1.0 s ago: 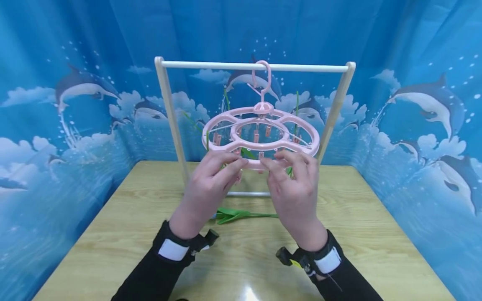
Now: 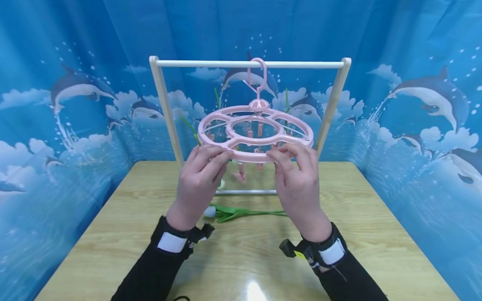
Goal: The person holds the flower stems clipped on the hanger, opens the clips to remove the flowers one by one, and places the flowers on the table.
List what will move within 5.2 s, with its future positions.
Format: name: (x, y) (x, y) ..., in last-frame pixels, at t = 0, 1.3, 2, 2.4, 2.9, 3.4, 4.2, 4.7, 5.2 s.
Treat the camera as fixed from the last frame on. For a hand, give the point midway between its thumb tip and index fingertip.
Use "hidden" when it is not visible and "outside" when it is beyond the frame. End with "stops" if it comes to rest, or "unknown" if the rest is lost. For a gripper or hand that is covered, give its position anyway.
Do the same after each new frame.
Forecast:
left hand: (230, 156) (227, 158) (236, 159) (229, 157) (234, 158) (232, 156) (241, 160) (233, 158) (241, 166)

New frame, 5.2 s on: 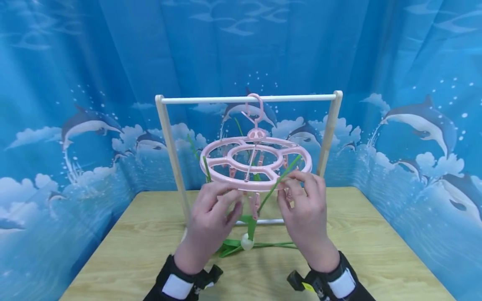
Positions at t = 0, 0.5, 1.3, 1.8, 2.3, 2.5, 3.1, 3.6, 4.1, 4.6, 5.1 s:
white tulip with green stem: (261, 206) (261, 206) (255, 205) (257, 206) (251, 214) (248, 212) (247, 213) (246, 214) (249, 215) (248, 216) (245, 209)
left hand: (243, 198) (254, 219) (250, 214) (250, 213) (255, 217) (255, 215) (254, 217) (253, 217) (250, 217) (247, 216) (241, 211)
right hand: (281, 186) (278, 185) (305, 181) (277, 194) (263, 213) (266, 211) (271, 208) (272, 207) (273, 202) (274, 195) (275, 206)

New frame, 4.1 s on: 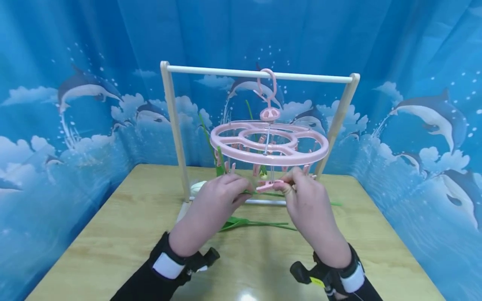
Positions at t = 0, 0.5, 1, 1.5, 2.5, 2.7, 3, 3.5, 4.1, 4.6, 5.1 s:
white tulip with green stem: (258, 193) (255, 193) (253, 185) (250, 186) (252, 191) (252, 191) (255, 195) (256, 204) (255, 207) (253, 209) (252, 212)
left hand: (251, 196) (248, 195) (243, 189) (240, 190) (241, 194) (244, 189) (244, 194) (245, 200) (245, 201) (240, 211) (239, 217)
right hand: (276, 183) (277, 177) (277, 187) (276, 190) (274, 195) (273, 195) (273, 196) (270, 207) (270, 209) (268, 210) (266, 212)

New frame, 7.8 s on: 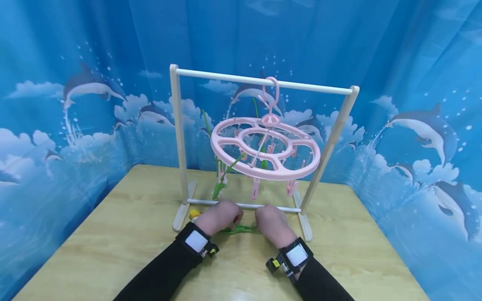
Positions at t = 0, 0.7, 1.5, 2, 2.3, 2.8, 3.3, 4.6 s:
left hand: (230, 225) (258, 208) (257, 183) (248, 175) (250, 175) (252, 178) (256, 178) (229, 187)
right hand: (260, 223) (253, 209) (272, 176) (272, 175) (274, 176) (268, 177) (266, 178) (276, 174)

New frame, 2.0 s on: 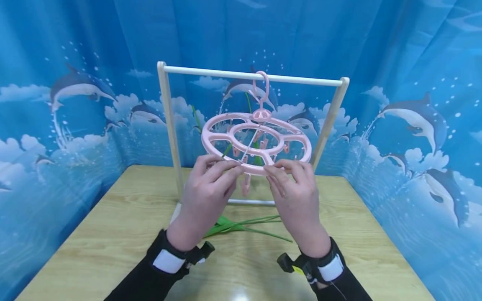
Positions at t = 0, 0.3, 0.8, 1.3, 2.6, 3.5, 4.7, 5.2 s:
left hand: (241, 171) (243, 171) (245, 173) (249, 174) (222, 184) (244, 172) (244, 171) (233, 165)

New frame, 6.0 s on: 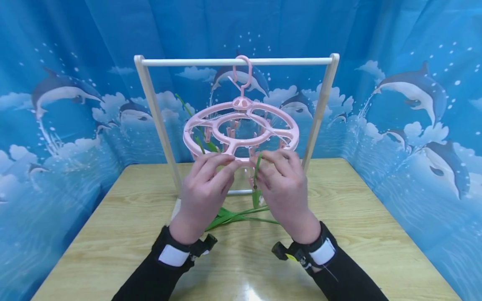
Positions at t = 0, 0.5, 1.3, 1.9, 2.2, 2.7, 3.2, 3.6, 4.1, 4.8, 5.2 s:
pale tulip with green stem: (255, 182) (255, 182) (258, 179) (254, 180) (252, 178) (244, 180) (241, 183) (242, 184) (244, 184) (240, 183) (241, 181)
left hand: (235, 164) (243, 183) (254, 187) (251, 185) (249, 186) (242, 189) (243, 189) (241, 189) (239, 191) (234, 189) (232, 189)
right hand: (251, 160) (255, 157) (256, 158) (303, 144) (280, 166) (255, 163) (252, 170) (256, 171) (259, 165) (256, 170) (263, 179)

